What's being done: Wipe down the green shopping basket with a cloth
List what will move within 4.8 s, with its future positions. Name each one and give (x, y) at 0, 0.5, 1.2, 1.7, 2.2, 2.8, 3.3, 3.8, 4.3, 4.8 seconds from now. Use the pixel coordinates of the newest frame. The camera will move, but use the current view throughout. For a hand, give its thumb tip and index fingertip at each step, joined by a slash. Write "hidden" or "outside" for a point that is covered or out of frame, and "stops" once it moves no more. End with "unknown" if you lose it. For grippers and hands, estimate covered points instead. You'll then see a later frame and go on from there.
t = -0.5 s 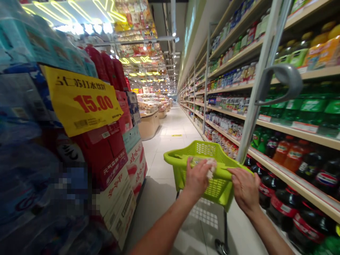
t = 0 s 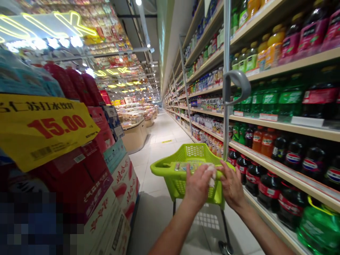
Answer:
green shopping basket cart: (192, 170) (192, 169) (195, 169) (194, 168) (198, 164) (197, 167) (199, 168) (199, 170) stops
small whitish cloth: (211, 174) (217, 172) (182, 166) (179, 168) (200, 168) (202, 170) (193, 168) (188, 166) (179, 165) (189, 174)
left hand: (201, 181)/(210, 170) (205, 177)/(214, 169) (183, 177)/(189, 165) (177, 179)/(183, 167) (189, 177)/(196, 167) (192, 180)/(200, 169) (185, 178)/(193, 166) (183, 176)/(190, 164) (177, 171)/(180, 162) (187, 178)/(191, 169)
right hand: (221, 177)/(220, 161) (222, 178)/(223, 162) (221, 177)/(221, 162) (217, 173)/(214, 162) (210, 173)/(206, 167) (211, 176)/(206, 169) (213, 177)/(208, 170) (214, 177)/(208, 170) (215, 177)/(210, 170) (223, 166)/(219, 161)

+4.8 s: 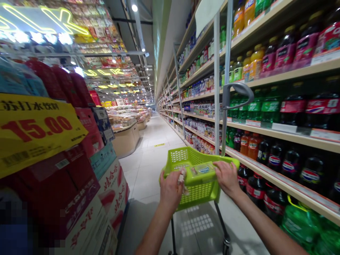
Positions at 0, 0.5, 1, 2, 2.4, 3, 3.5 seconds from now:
green shopping basket cart: (193, 174) (188, 178) (184, 183) (185, 185) (182, 184) stops
small whitish cloth: (182, 178) (201, 187) (213, 189) (187, 184) (200, 188) (199, 216) (209, 181)
left hand: (180, 182)/(184, 174) (195, 194)/(199, 185) (203, 202)/(207, 190) (184, 196)/(191, 183) (206, 206)/(209, 197) (203, 218)/(206, 215) (206, 196)/(212, 189)
right hand: (214, 169)/(211, 165) (211, 177)/(204, 173) (223, 182)/(216, 172) (222, 184)/(215, 180) stops

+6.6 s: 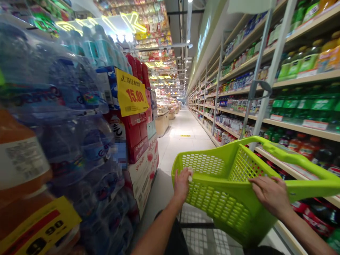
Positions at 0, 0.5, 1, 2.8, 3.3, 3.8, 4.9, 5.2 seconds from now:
green shopping basket cart: (227, 186) (226, 186) (227, 185) (229, 188) (231, 189) (233, 186) (231, 180) (231, 179)
small whitish cloth: (190, 174) (204, 180) (205, 177) hidden hidden hidden (236, 175) (211, 187)
left hand: (183, 179)/(191, 174) (190, 184)/(199, 177) (198, 177)/(208, 172) (199, 191)/(196, 175) (199, 190)/(196, 174) (197, 190)/(196, 174) (196, 188)/(196, 173) (185, 184)/(188, 171)
right hand: (253, 184)/(249, 181) (251, 182)/(246, 180) (200, 184)/(201, 171) unknown

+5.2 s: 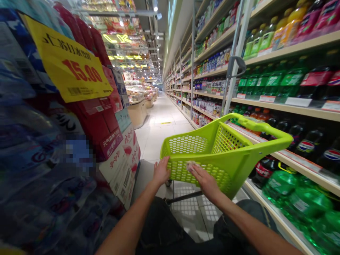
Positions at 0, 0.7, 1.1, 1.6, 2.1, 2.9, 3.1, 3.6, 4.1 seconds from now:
green shopping basket cart: (207, 156) (210, 162) (211, 160) (213, 155) (218, 161) (212, 157) (212, 156) (210, 156) (204, 157)
small whitish cloth: (191, 166) (181, 179) (194, 177) (216, 158) (218, 166) (247, 156) (251, 156) (238, 173) (230, 157)
left hand: (166, 170)/(169, 156) (162, 172)/(167, 158) (168, 171)/(173, 159) (181, 173)/(185, 157) (196, 173)/(195, 156) (189, 171)/(192, 155) (189, 171)/(192, 154) (188, 171)/(192, 155) (186, 172)/(188, 155)
right hand: (200, 177)/(189, 169) (184, 176)/(176, 172) (200, 178)/(190, 172) (222, 178)/(212, 167) (228, 177)/(219, 166) (257, 172)/(245, 160) (260, 170)/(248, 161) (255, 172)/(241, 163) (239, 169)/(228, 158)

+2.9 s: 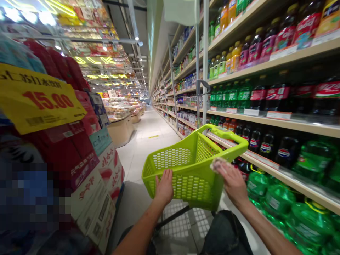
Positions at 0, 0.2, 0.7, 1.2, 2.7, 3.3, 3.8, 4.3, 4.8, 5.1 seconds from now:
green shopping basket cart: (189, 170) (189, 169) (187, 170) (182, 171) (182, 175) (180, 175) (183, 172) (182, 169) stops
small whitish cloth: (218, 165) (222, 165) (214, 183) (204, 169) (150, 192) (148, 189) (165, 175) (178, 186) (190, 182) (192, 184)
left hand: (167, 188)/(171, 170) (168, 189)/(171, 170) (167, 189)/(171, 170) (165, 190)/(167, 171) (141, 197)/(142, 179) (143, 198)/(142, 179) (148, 196)/(151, 178) (158, 188)/(163, 173) (166, 186)/(171, 170) (172, 184)/(176, 169)
right hand: (227, 179)/(216, 169) (230, 177)/(220, 170) (227, 180)/(215, 172) (213, 179)/(202, 169) (155, 198)/(147, 196) (158, 198)/(147, 196) (174, 190)/(164, 185) (185, 190)/(176, 186) (197, 189)/(188, 183) (200, 186)/(191, 180)

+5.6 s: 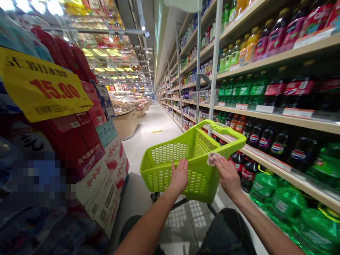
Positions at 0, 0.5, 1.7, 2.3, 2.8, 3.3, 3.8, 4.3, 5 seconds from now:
green shopping basket cart: (186, 163) (186, 164) (185, 166) (188, 168) (187, 166) (184, 161) (179, 163) (177, 159) (173, 157)
small whitish cloth: (213, 159) (237, 137) (189, 156) (204, 149) (188, 158) (176, 165) (185, 179) (181, 174) (179, 172)
left hand: (182, 176)/(186, 162) (183, 178)/(187, 162) (162, 183)/(164, 167) (149, 188)/(149, 171) (144, 186)/(147, 173) (158, 189)/(162, 177) (166, 188)/(170, 176) (165, 189)/(169, 175) (160, 188)/(165, 177)
right hand: (223, 173)/(214, 164) (237, 153)/(231, 144) (202, 164)/(191, 157) (207, 160)/(197, 154) (200, 166)/(189, 161) (182, 174)/(172, 167) (195, 186)/(185, 175) (191, 185)/(181, 174) (186, 179)/(177, 172)

